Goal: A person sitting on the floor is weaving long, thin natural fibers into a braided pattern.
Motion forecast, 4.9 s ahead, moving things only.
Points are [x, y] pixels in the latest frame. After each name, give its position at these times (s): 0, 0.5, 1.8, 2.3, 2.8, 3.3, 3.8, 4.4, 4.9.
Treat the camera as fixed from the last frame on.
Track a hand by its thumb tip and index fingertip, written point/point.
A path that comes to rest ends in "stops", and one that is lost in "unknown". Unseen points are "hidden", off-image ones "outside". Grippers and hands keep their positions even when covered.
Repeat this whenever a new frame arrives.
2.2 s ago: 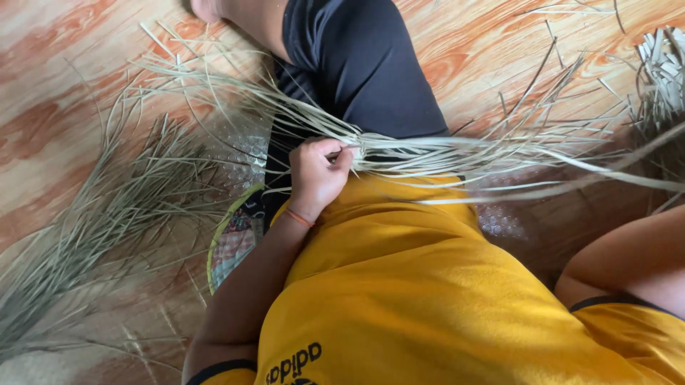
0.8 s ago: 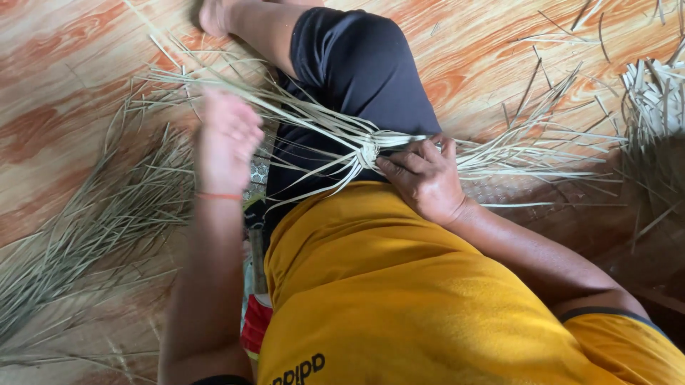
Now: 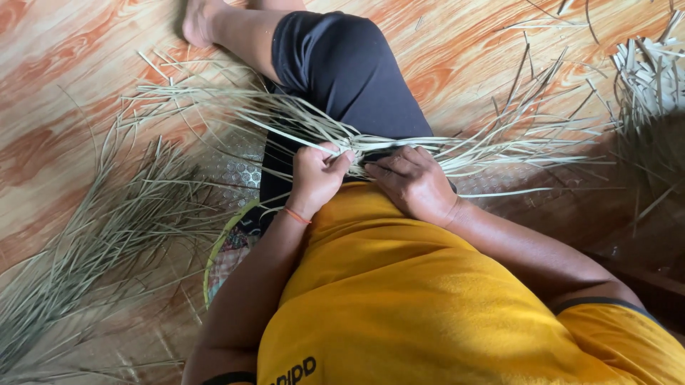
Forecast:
partly woven fiber bundle: [353, 153] [353, 152] [356, 157] [354, 158] [361, 159] [367, 160] [368, 157] [372, 156] [368, 162]
left hand: [347, 156]/[344, 173] [361, 154]/[352, 169] [359, 155]/[343, 170] [331, 174]/[335, 155] [339, 169]/[345, 161] [344, 173]/[352, 171] [349, 164]/[356, 167] stops
right hand: [371, 173]/[371, 169] [373, 175]/[370, 171] [408, 190]/[410, 148] [414, 188]/[413, 152] [426, 188]/[418, 158] [426, 186]/[417, 157] [416, 172]/[414, 159] [418, 172]/[411, 162] [394, 200]/[398, 152]

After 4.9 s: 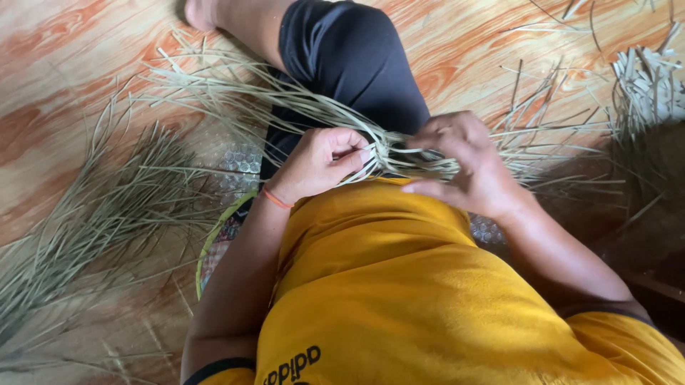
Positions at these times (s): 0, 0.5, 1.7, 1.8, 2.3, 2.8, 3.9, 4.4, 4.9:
partly woven fiber bundle: [379, 153] [388, 159] [369, 170] [363, 170] [385, 134] [360, 159] stops
pair of long pale fiber strips: hidden hidden hidden hidden hidden hidden hidden [231, 191] [217, 125]
left hand: [363, 158]/[369, 157] [368, 160]/[374, 159] [365, 166]/[378, 127] [340, 153]/[357, 134] [241, 111]/[243, 68] [193, 212]/[194, 223] [186, 204]/[194, 207] [368, 185]/[369, 189] [401, 180]/[396, 181]
right hand: [403, 193]/[411, 144] [403, 162]/[405, 159] [420, 195]/[413, 168] [421, 193]/[414, 170] [425, 172]/[429, 138] [443, 158]/[432, 120] [437, 167]/[425, 137] [267, 138]/[295, 160] unknown

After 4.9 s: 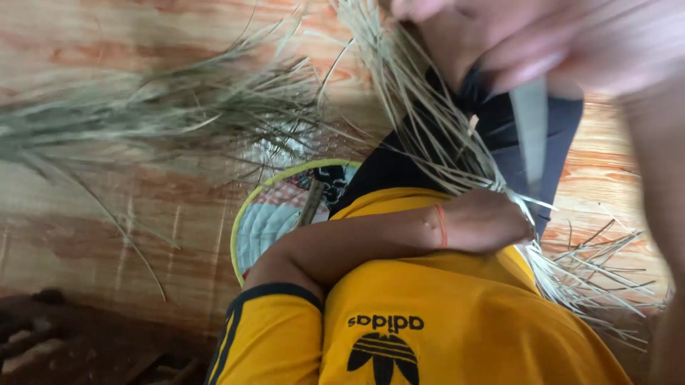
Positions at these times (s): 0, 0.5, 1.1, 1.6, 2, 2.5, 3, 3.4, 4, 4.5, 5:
flat bamboo scraper stick: [310, 205] [309, 206] [426, 117] outside [671, 207] [551, 145] [485, 132] [542, 187] [425, 134] [302, 132] [536, 235]
pair of long pale fiber strips: [389, 99] [393, 56] [511, 102] [516, 118] [516, 115] [542, 210] [411, 138] [536, 264] [463, 215] [551, 252] [619, 256]
left hand: [518, 241]/[505, 239] [310, 211]/[294, 203] [436, 113]/[432, 117] [658, 178]/[634, 168] [652, 215]/[649, 205] [529, 147]/[517, 150] [466, 140]/[457, 123] [521, 195]/[538, 157] [419, 142]/[419, 134] [310, 131]/[300, 131] [560, 229]/[530, 254]

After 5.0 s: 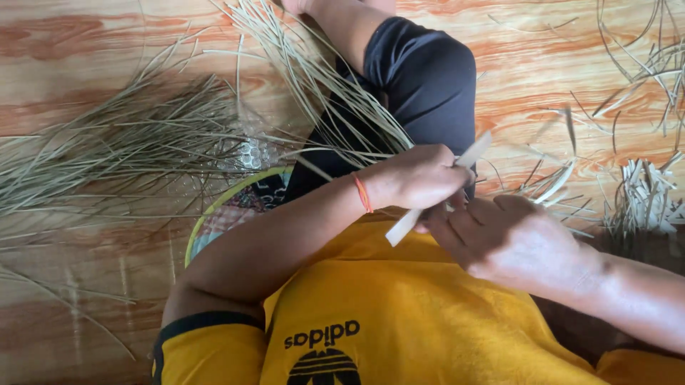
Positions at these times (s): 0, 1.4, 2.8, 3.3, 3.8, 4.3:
flat bamboo scraper stick: [439, 188] [223, 122] [451, 101] [404, 112] [448, 141] [435, 140]
pair of long pale fiber strips: [514, 187] [435, 123] [503, 44] [529, 114] [507, 174] [448, 199]
left hand: [462, 176]/[444, 207] [247, 138]/[247, 134] [486, 66]/[483, 100] [425, 83]/[424, 109] [446, 147]/[429, 155] [443, 149]/[425, 161]
right hand: [451, 215]/[440, 204] [651, 127]/[624, 129] [490, 116]/[474, 107] outside [465, 187]/[461, 188] [422, 181]/[417, 187]

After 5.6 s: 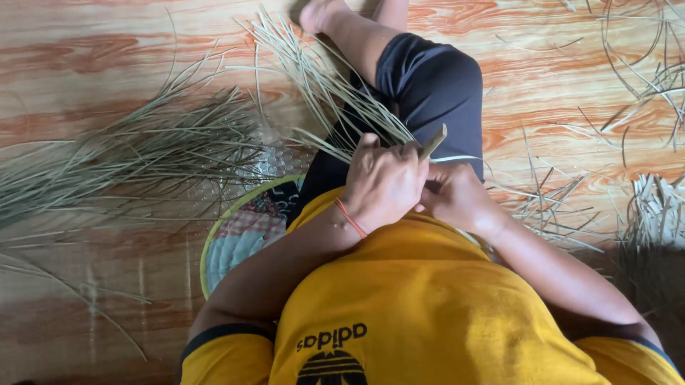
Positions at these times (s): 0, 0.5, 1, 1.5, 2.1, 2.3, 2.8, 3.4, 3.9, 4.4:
flat bamboo scraper stick: [424, 152] [308, 133] [302, 162] [293, 213] [293, 213] hidden hidden hidden hidden hidden
pair of long pale fiber strips: [428, 203] [378, 199] [464, 72] [441, 107] [445, 167] [547, 153] [442, 130] [455, 172] [477, 182] [484, 163]
left hand: [427, 161]/[413, 152] [318, 134]/[314, 144] [260, 204]/[254, 208] [436, 181]/[447, 170] [428, 167]/[448, 163] [374, 146]/[387, 143] [424, 163]/[427, 166] [424, 205]/[423, 212] [459, 165]/[426, 194] [480, 188]/[477, 183]
right hand: [411, 190]/[412, 201] [447, 236]/[443, 243] [575, 177]/[569, 177] [468, 182]/[461, 183] [500, 209]/[483, 215] [638, 258]/[671, 216] [468, 201]/[457, 200] [494, 140]/[482, 141] [505, 141]/[497, 142] [497, 149]/[489, 146]

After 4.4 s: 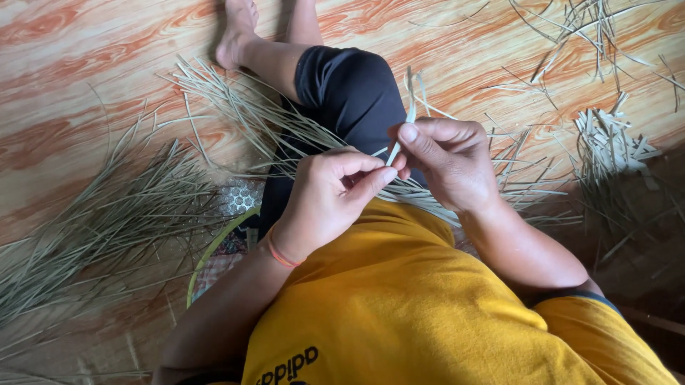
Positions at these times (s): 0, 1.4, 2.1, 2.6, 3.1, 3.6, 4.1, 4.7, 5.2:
pair of long pale fiber strips: [396, 150] [389, 162] [382, 176] [382, 176] [388, 165] [392, 158] [345, 185] [323, 150] [351, 163]
left hand: [392, 176]/[392, 171] [379, 191]/[379, 179] [378, 201]/[380, 201] [377, 194]/[385, 194] [373, 189]/[380, 184] [366, 204]/[370, 220] [328, 160]/[344, 161] [180, 104]/[191, 97] [178, 113]/[186, 105]
right hand: [408, 132]/[401, 131] [397, 175]/[393, 166] [395, 188]/[389, 172] [392, 177]/[387, 170] [387, 177]/[380, 171] [391, 172]/[382, 173] [385, 218]/[379, 228] [541, 221]/[532, 229] [588, 233]/[588, 240]

